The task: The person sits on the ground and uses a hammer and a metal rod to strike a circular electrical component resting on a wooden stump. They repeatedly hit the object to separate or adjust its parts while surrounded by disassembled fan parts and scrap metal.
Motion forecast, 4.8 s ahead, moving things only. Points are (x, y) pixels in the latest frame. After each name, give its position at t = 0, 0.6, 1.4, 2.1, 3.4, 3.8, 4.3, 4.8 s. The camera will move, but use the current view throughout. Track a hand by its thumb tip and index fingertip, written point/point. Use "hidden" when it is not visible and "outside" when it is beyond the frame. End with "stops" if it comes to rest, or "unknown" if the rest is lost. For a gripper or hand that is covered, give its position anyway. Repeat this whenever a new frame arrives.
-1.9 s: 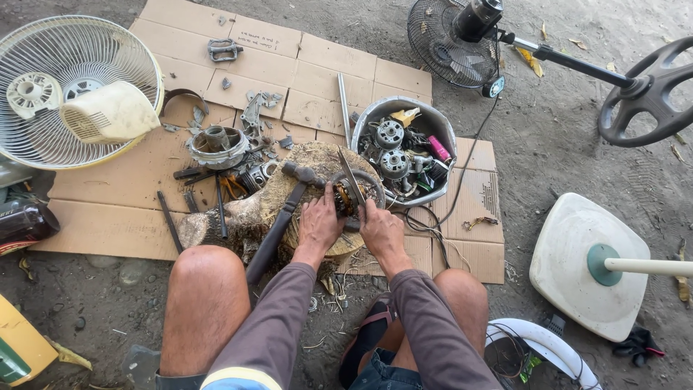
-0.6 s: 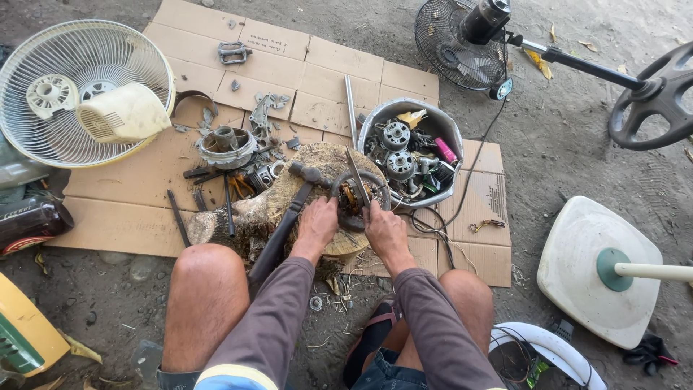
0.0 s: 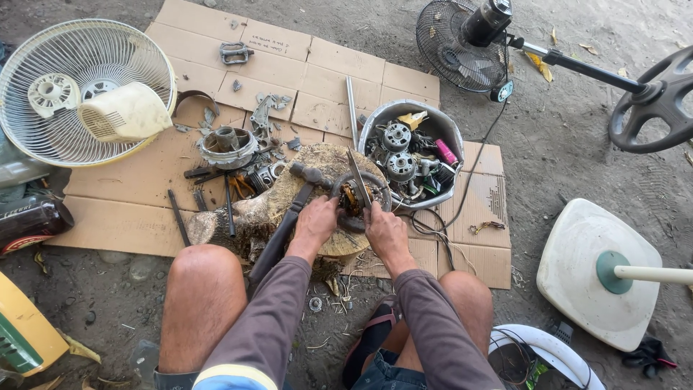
hammer with dark handle: (291, 214) (289, 206) (349, 204) (328, 201) (339, 211) (337, 200) (344, 193) (274, 203)
long metal knife blade: (360, 184) (355, 187) (358, 197) (354, 198) (358, 200) (355, 194) stops
left hand: (336, 213)/(334, 211) (295, 216)/(280, 211) (348, 216)/(344, 219) (342, 217)/(331, 216) (343, 229)/(331, 230) (347, 206)/(338, 211) (351, 202)/(344, 205) (284, 217)/(271, 220)

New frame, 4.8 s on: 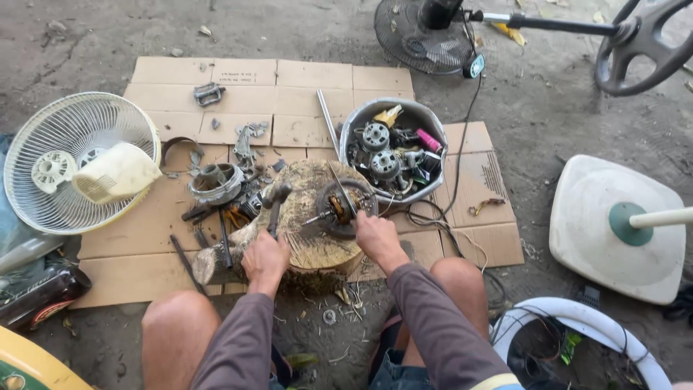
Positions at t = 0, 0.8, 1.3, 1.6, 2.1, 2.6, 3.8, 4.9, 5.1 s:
hammer with dark handle: (273, 224) (288, 228) (288, 228) (288, 228) (288, 228) (288, 228) (291, 213) (315, 230) (313, 225)
left hand: (284, 236)/(274, 241) (348, 225)/(333, 191) (340, 227)/(331, 197) (347, 230)/(330, 200) (348, 232)/(330, 200) (346, 233)/(330, 202) (304, 214)/(294, 225) (329, 242)/(319, 247) (322, 235)/(315, 243)
right hand: (363, 225)/(365, 226) (363, 230)/(368, 222) (363, 218)/(369, 215) (351, 213)/(358, 216) (347, 217)/(356, 217) (348, 218)/(356, 220) (354, 223)/(359, 221) (364, 224)/(362, 224) (362, 226)/(360, 223)

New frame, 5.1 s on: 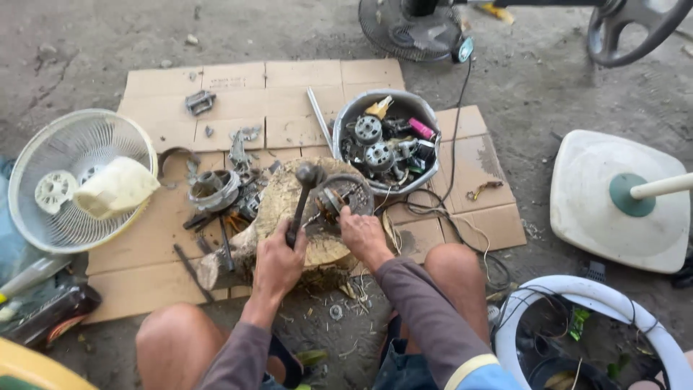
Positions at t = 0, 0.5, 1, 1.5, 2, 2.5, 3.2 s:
hammer with dark handle: (296, 220) (303, 214) (298, 226) (304, 228) (310, 207) (276, 224) (274, 231)
left hand: (306, 229)/(300, 238) (307, 224)/(308, 228) (311, 242)/(306, 247) (305, 238)/(306, 242) (303, 230)/(309, 230) (286, 237)/(279, 235) (337, 220)/(317, 189)

